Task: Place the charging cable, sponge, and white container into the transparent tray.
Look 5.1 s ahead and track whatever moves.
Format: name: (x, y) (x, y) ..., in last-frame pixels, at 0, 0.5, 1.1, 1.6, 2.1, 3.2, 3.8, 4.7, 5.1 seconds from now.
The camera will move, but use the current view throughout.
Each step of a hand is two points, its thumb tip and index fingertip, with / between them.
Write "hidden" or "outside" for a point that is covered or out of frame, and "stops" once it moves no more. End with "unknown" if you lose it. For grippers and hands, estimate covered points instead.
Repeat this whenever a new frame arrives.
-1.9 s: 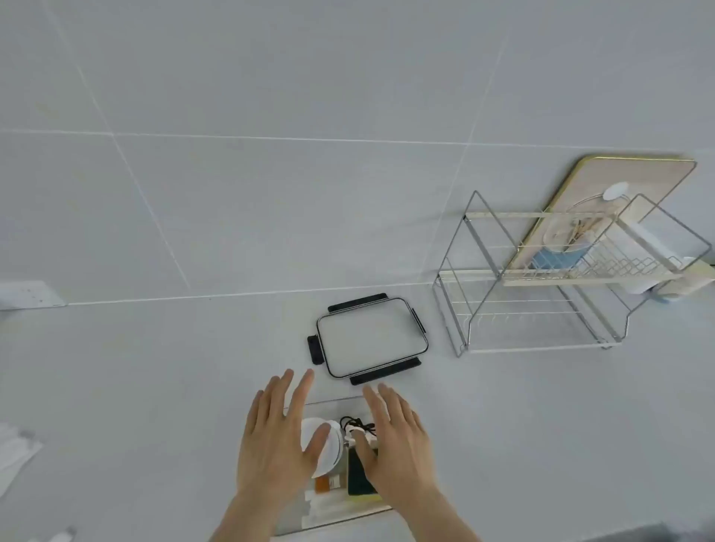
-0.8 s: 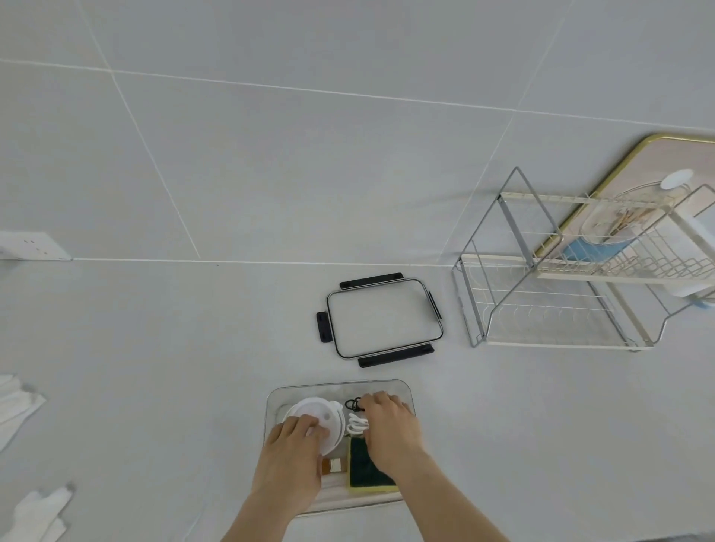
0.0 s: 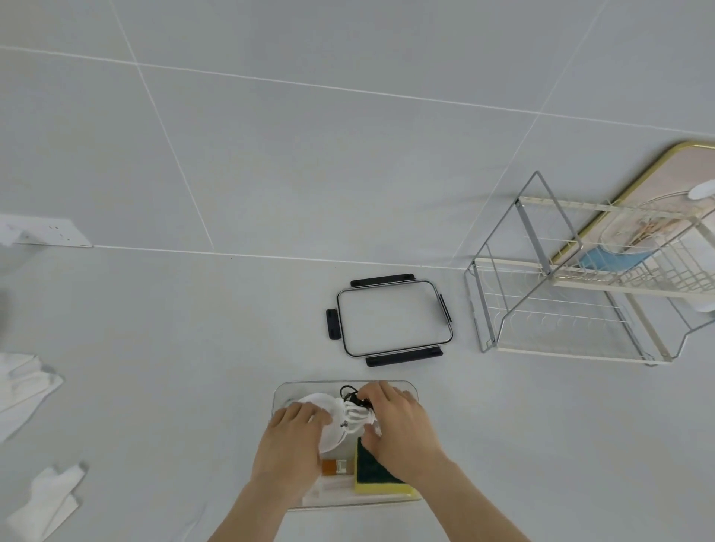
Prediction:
black and white charging cable bundle: (357, 408) (289, 483) (306, 472) stops
green and yellow sponge: (378, 469) (378, 469) (378, 469) (378, 469) (378, 469) (301, 419) (307, 417) stops
round white container: (323, 420) (323, 420) (321, 425) (328, 422) (339, 422) (273, 369) (304, 373) (375, 416) (382, 424)
left hand: (310, 445)/(332, 412) (256, 447)/(279, 421) (286, 445)/(307, 418) (320, 425)/(299, 393) (325, 409)/(317, 401) (249, 368)/(246, 363) (280, 368)/(278, 363) (368, 413)/(351, 401) (371, 418)/(358, 412)
right hand: (370, 427)/(359, 397) (307, 485)/(297, 458) (341, 438)/(328, 425) (340, 424)/(347, 400) (362, 419)/(358, 400) (312, 439)/(302, 403) (348, 391)/(341, 383) (417, 405)/(419, 389) (417, 410)/(414, 392)

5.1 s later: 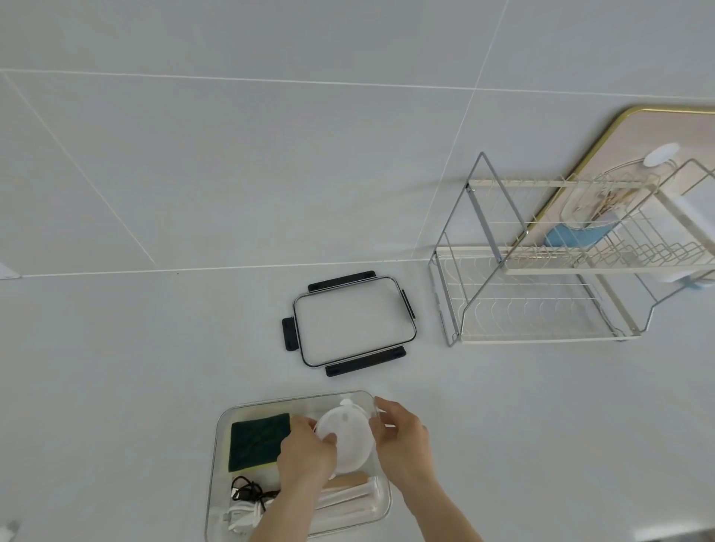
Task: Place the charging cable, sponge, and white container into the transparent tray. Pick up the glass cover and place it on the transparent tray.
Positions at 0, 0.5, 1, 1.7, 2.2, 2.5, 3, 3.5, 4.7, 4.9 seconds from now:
black and white charging cable bundle: (248, 503) (248, 503) (248, 503) (248, 503) (264, 506) (273, 508) (263, 507) (253, 506) stops
transparent rectangular tray: (298, 467) (299, 467) (297, 469) (297, 468) (303, 464) (309, 462) (311, 461) (311, 464) (321, 442) (321, 442)
left hand: (330, 434)/(315, 428) (348, 440)/(325, 407) (326, 480)/(345, 443) (318, 508)/(338, 459) (282, 479)/(304, 443) (253, 495)/(277, 467) (280, 482)/(295, 464) (251, 508)/(282, 467) (299, 331)/(293, 325) (299, 330)/(293, 327)
right hand: (375, 420)/(373, 401) (376, 421)/(370, 408) (375, 422)/(371, 409) (375, 422)/(371, 407) (379, 421)/(370, 411) (380, 423)/(373, 414) (380, 427)/(380, 417) (378, 428)/(373, 421) (419, 314)/(420, 308) (412, 312)/(409, 312)

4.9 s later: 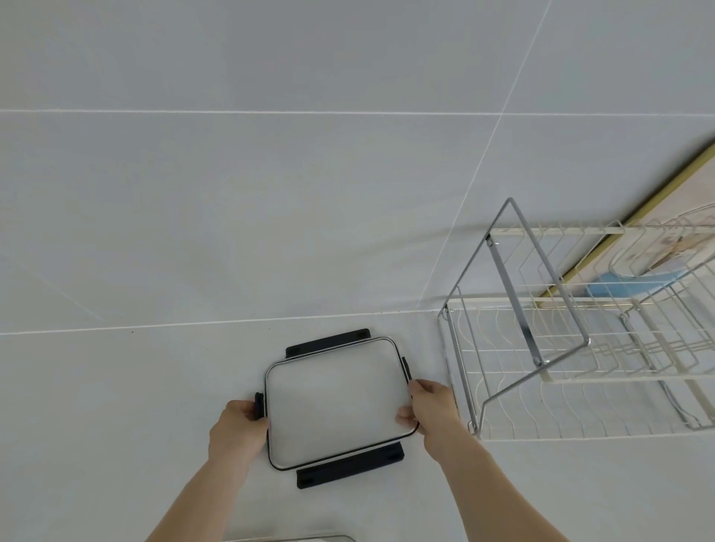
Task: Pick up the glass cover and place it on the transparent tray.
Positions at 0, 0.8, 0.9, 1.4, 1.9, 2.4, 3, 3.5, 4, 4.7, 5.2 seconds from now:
glass cover with black clips: (338, 403) (263, 384) (246, 400) (225, 535) outside outside outside outside outside outside outside
left hand: (269, 416)/(262, 411) (132, 390)/(147, 380) (106, 408)/(121, 402) outside outside outside outside outside outside outside outside
right hand: (415, 389)/(411, 387) (386, 389)/(380, 385) (380, 402)/(373, 399) (370, 489)/(357, 516) outside outside outside outside outside outside/(273, 477) (276, 538)/(275, 473)

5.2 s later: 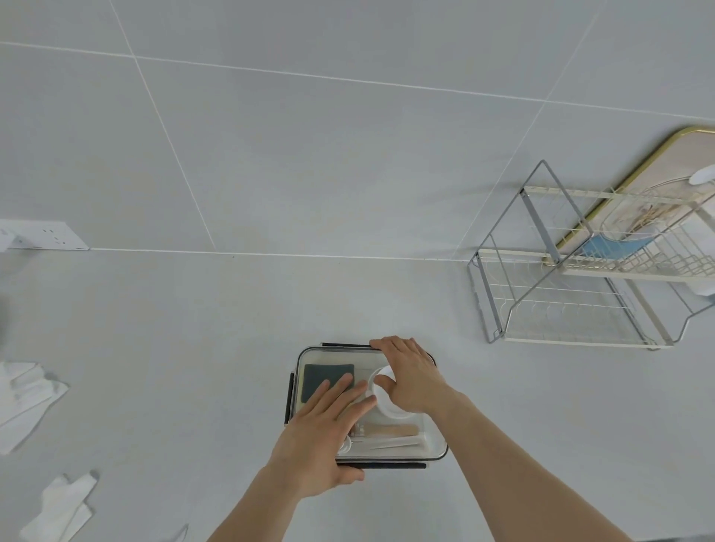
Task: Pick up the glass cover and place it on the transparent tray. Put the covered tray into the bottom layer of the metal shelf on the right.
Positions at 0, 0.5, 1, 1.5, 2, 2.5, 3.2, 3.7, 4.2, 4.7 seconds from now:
glass cover with black clips: (369, 403) (367, 407) (368, 404) (487, 397) (652, 359) (616, 291) (607, 289) (598, 286) (613, 284) (622, 287)
transparent rectangular tray: (369, 408) (367, 412) (368, 414) (512, 407) (710, 357) (654, 287) (632, 286) (613, 286) (621, 286) (618, 294)
left hand: (365, 474)/(374, 393) (314, 392)/(274, 370) (318, 400)/(302, 388) (429, 388)/(405, 371) (599, 363)/(574, 343) (567, 307)/(549, 283) (579, 315)/(560, 292) (582, 304)/(564, 272) (592, 314)/(578, 285) (539, 325)/(511, 285)
right hand: (378, 372)/(373, 337) (421, 403)/(445, 389) (425, 415)/(440, 394) (545, 414)/(556, 396) (697, 370)/(700, 356) (654, 300)/(652, 290) (627, 299)/(632, 295) (618, 299)/(627, 291) (634, 301)/(652, 290) (585, 321)/(598, 291)

